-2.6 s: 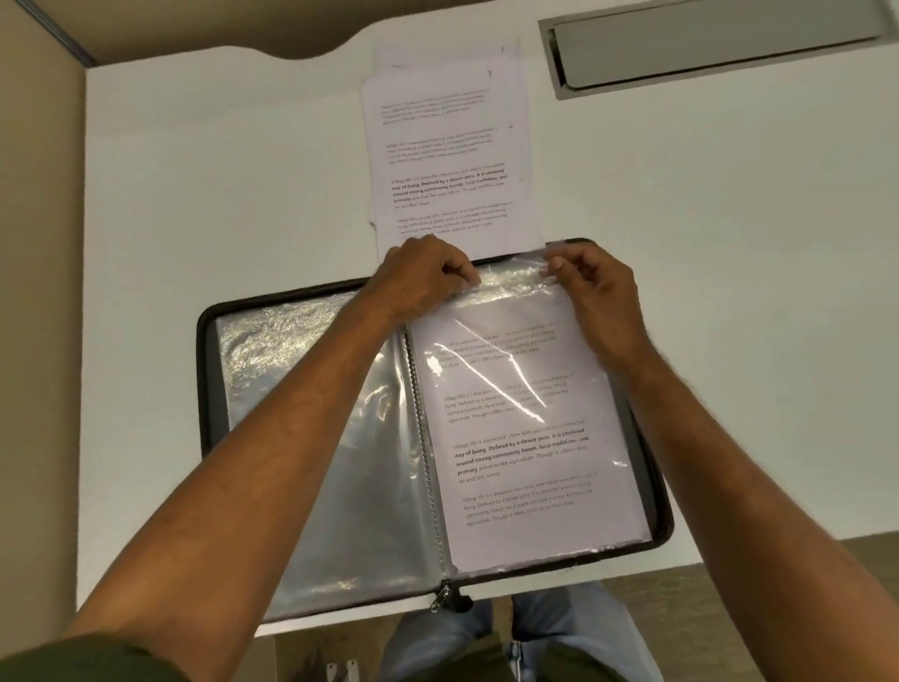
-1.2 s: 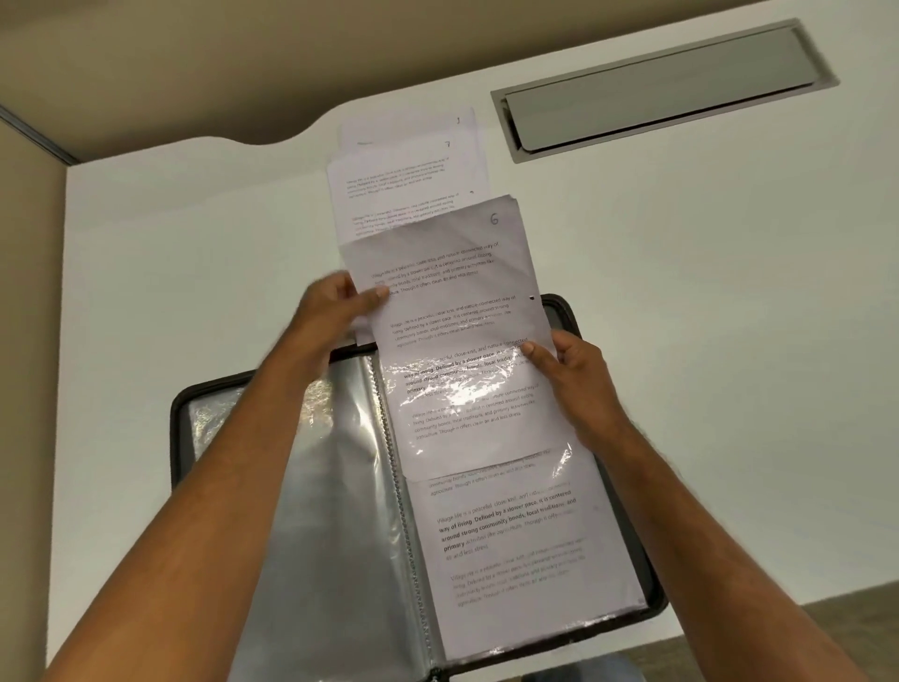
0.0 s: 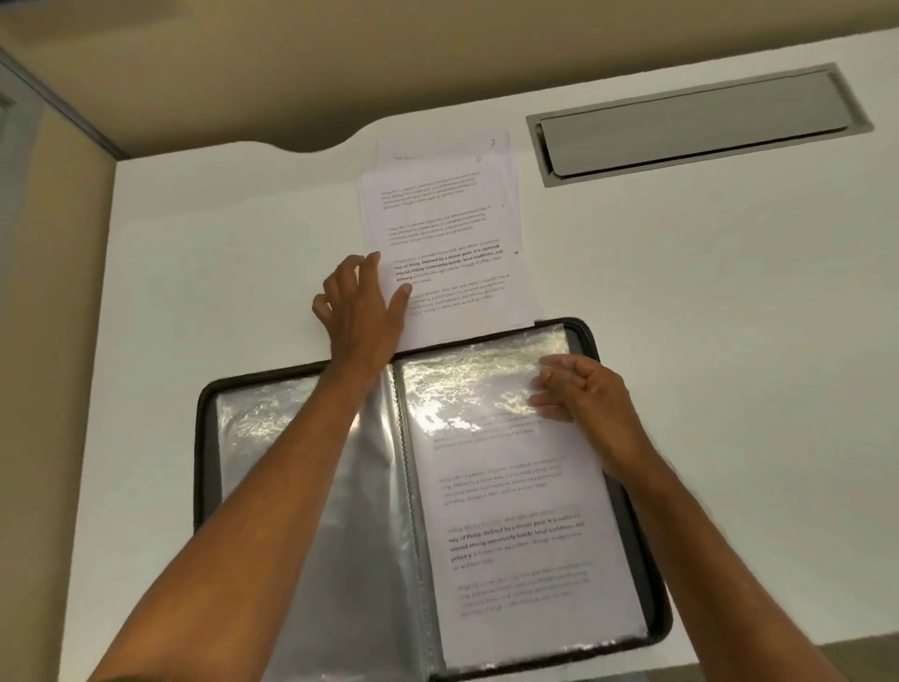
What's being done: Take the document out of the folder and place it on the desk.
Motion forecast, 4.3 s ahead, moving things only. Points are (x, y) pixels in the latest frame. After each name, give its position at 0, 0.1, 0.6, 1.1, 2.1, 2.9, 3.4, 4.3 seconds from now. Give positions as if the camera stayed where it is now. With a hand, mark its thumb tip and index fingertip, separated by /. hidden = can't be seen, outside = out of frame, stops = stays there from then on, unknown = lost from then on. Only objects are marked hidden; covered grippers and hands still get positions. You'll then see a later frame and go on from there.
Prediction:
printed sheet numbered 7: (527, 513) (527, 513) (527, 513) (527, 513) (527, 513) (527, 513) (521, 513) (477, 324)
black zip folder with clear sleeves: (419, 506) (421, 510) (398, 542) (402, 528) (415, 515) stops
left hand: (403, 287)/(373, 258) (406, 330)/(380, 298) (347, 443)/(350, 428) (194, 466)/(272, 473) (377, 466)/(356, 432) (440, 378)/(470, 380) (503, 395)/(505, 381) (445, 228)/(431, 205)
right hand: (546, 373)/(541, 365) (547, 383)/(539, 384) (470, 456)/(442, 468) (294, 581)/(301, 515) (532, 404)/(558, 353) (550, 407)/(554, 359) (564, 410)/(565, 356) (555, 398)/(546, 374)

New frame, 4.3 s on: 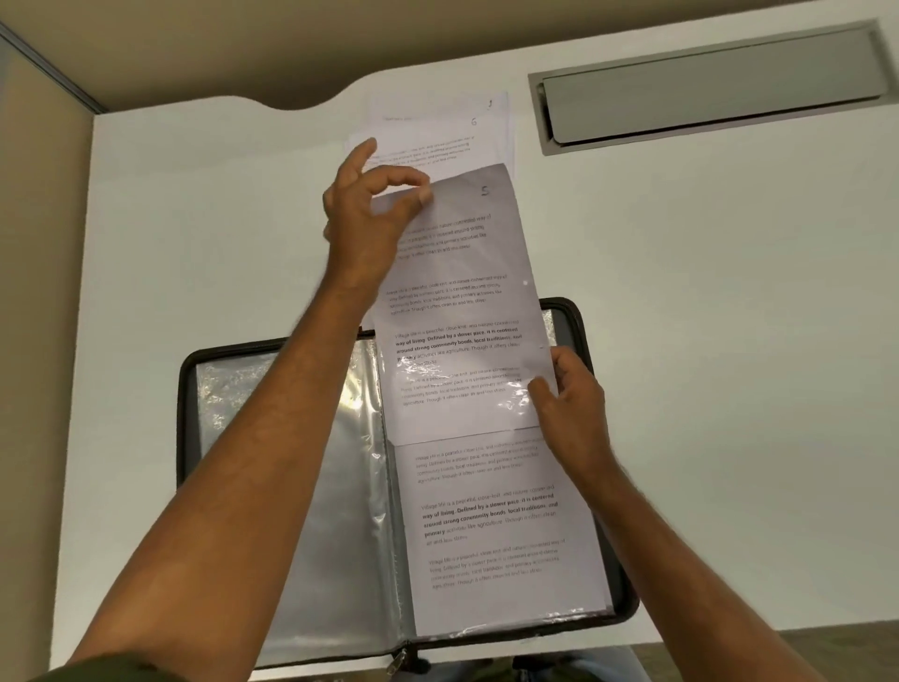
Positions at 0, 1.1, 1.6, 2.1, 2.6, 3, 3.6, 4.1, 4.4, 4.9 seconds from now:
printed sheet numbered 7: (457, 302) (438, 217) stops
black zip folder with clear sleeves: (393, 485) (393, 485) (395, 486) (356, 526) (375, 505) (390, 488) (395, 483) (392, 488) stops
left hand: (426, 198)/(412, 172) (374, 216)/(347, 198) (377, 369)/(360, 332) (314, 429)/(327, 421) (333, 477)/(339, 477) (210, 430)/(214, 439) (268, 427)/(243, 403) (401, 437)/(398, 400) (412, 412)/(409, 379) (430, 358)/(436, 346)
right hand: (537, 380)/(529, 355) (540, 380)/(538, 353) (528, 391)/(519, 382) (397, 435)/(353, 450) (360, 459)/(341, 435) (379, 486)/(373, 450) (359, 540)/(342, 487) (485, 409)/(501, 362) (502, 383)/(536, 333) (513, 382)/(517, 346)

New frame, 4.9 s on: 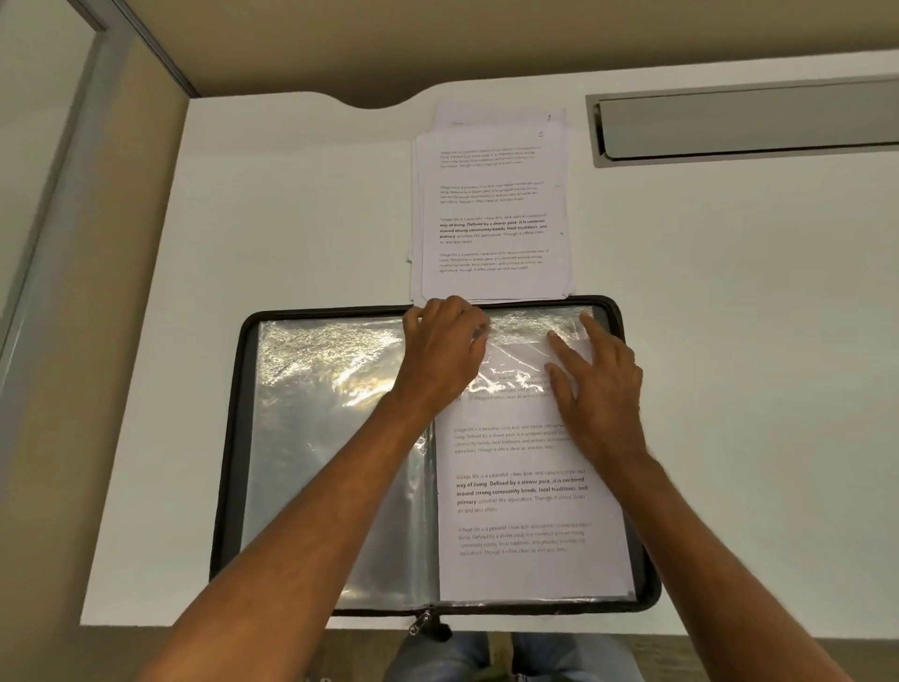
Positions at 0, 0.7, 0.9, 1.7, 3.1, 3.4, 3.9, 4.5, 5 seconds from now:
printed sheet numbered 8: (528, 467) (528, 469) (529, 470) (508, 308) (489, 213) stops
left hand: (479, 337)/(484, 326) (498, 341)/(503, 340) (504, 349)/(504, 354) (465, 213)/(442, 187) (435, 221)/(419, 202) (456, 352)/(450, 325) (344, 394)/(383, 410) (265, 427)/(279, 450) (358, 424)/(345, 397)
right hand: (555, 366)/(560, 334) (591, 378)/(581, 342) (588, 379)/(579, 341) (583, 379)/(577, 357) (584, 375)/(576, 361) (562, 391)/(531, 399) (401, 419)/(368, 409) (331, 498)/(331, 440) (508, 375)/(541, 331)

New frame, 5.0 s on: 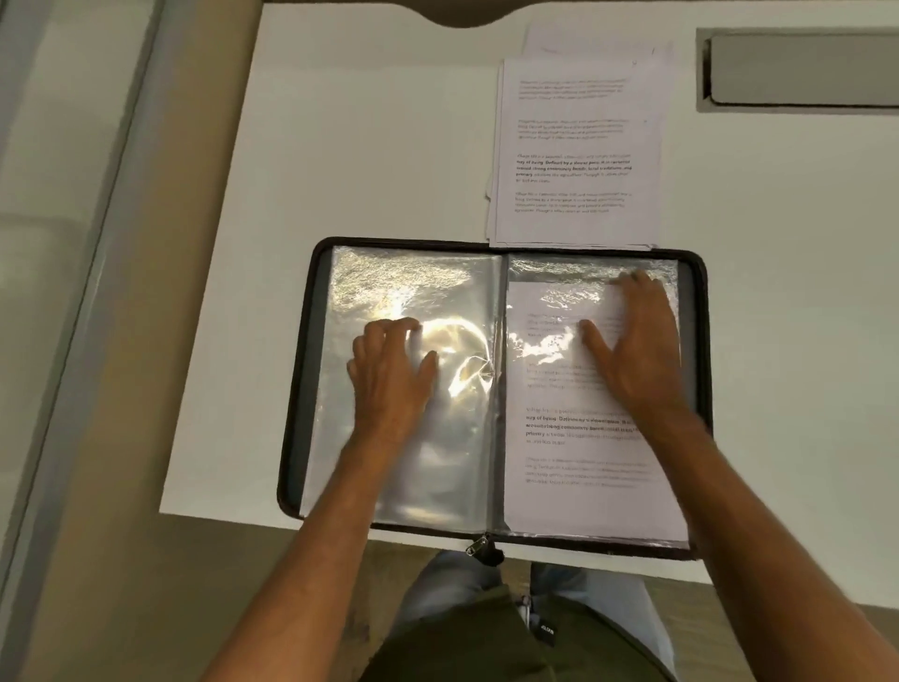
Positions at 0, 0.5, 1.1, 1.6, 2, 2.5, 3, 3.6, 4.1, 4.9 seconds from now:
printed sheet numbered 10: (594, 411) (594, 411) (594, 411) (597, 415) (597, 347) (606, 273) (595, 265) (588, 138) (579, 151) (579, 151)
black zip folder with clear sleeves: (497, 394) (497, 394) (502, 387) (501, 388) (499, 387) (498, 395) (498, 394) (499, 360) (503, 358) (509, 393)
left hand: (430, 356)/(418, 329) (541, 290)/(541, 260) (532, 262)/(570, 273) (593, 295)/(600, 287) (594, 240)/(592, 244) (588, 166)/(582, 154) (536, 224)/(526, 220) (518, 108)/(516, 112) (519, 122)/(503, 102) (471, 344)/(484, 346)
right hand: (585, 322)/(624, 281) (634, 317)/(646, 286) (673, 330)/(708, 278) (671, 330)/(678, 297) (664, 326)/(676, 305) (665, 336)/(664, 322) (668, 339)/(669, 324) (665, 343)/(664, 330) (667, 341)/(666, 328) (580, 353)/(543, 343)

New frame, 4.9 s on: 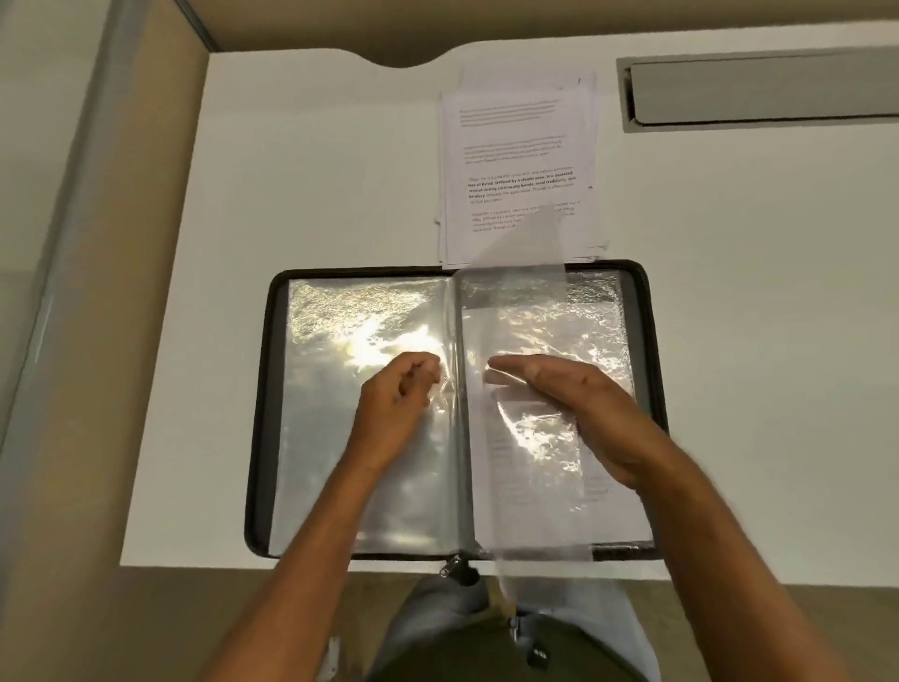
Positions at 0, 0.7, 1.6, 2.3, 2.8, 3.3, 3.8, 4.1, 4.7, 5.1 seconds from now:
printed sheet numbered 9: (555, 443) (555, 443) (555, 443) (555, 443) (550, 429) (551, 362) (554, 265) (544, 263) (539, 188) (520, 163)
black zip folder with clear sleeves: (461, 411) (457, 417) (458, 410) (461, 406) (462, 403) (468, 401) (466, 408) (466, 409) (465, 411) (468, 385)
left hand: (426, 365)/(439, 366) (268, 362)/(333, 390) (401, 378)/(388, 349) (480, 284)/(518, 297) (540, 299)/(551, 294) (547, 249)/(547, 251) (542, 157)/(543, 146) (484, 225)/(463, 194) (468, 176)/(469, 181) (457, 142)/(453, 155)
right hand: (522, 366)/(488, 359) (357, 444)/(355, 403) (577, 334)/(611, 295) (591, 332)/(618, 286) (627, 335)/(620, 320) (623, 330)/(626, 315) (612, 340)/(614, 324) (615, 342)/(611, 330) (614, 350)/(611, 328) (608, 352)/(610, 330)

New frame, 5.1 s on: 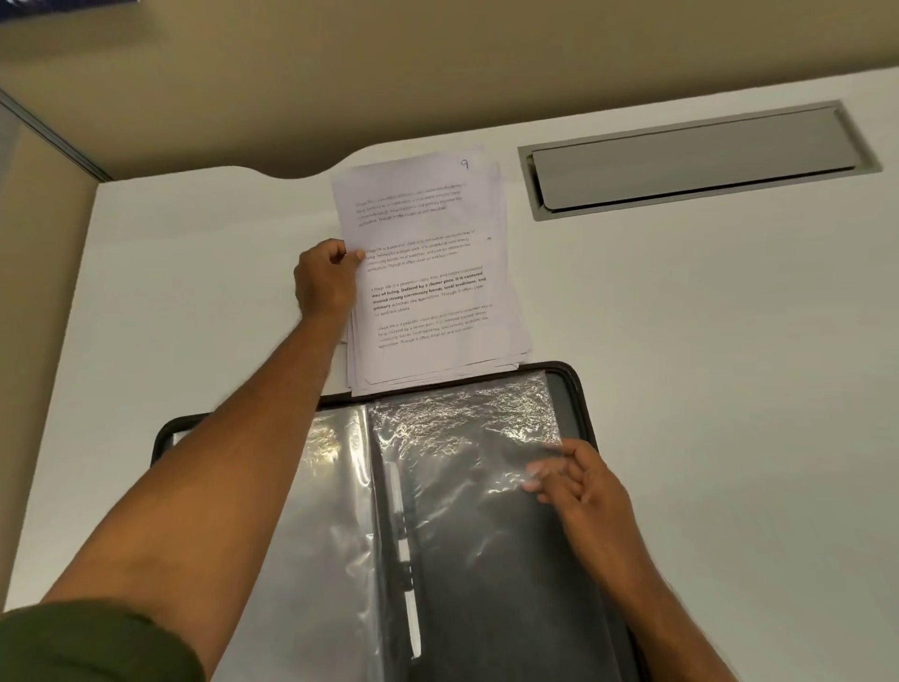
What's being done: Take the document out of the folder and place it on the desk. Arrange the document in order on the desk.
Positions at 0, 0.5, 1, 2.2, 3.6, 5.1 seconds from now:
stack of printed sheets: (431, 274) (431, 274) (431, 274) (431, 274) (431, 274) (423, 234)
black zip folder with clear sleeves: (386, 541) (387, 548) (381, 585) (380, 588) (367, 582) (370, 536)
left hand: (359, 253)/(357, 265) (353, 266)/(327, 250) (264, 529)/(215, 508) (188, 613)/(211, 583) (511, 524)/(505, 492) (388, 269)/(388, 272)
right hand: (545, 478)/(542, 453) (545, 474)/(545, 448) (548, 511)/(566, 467) (559, 562)/(575, 514) (564, 520)/(584, 470) (488, 274)/(501, 269)

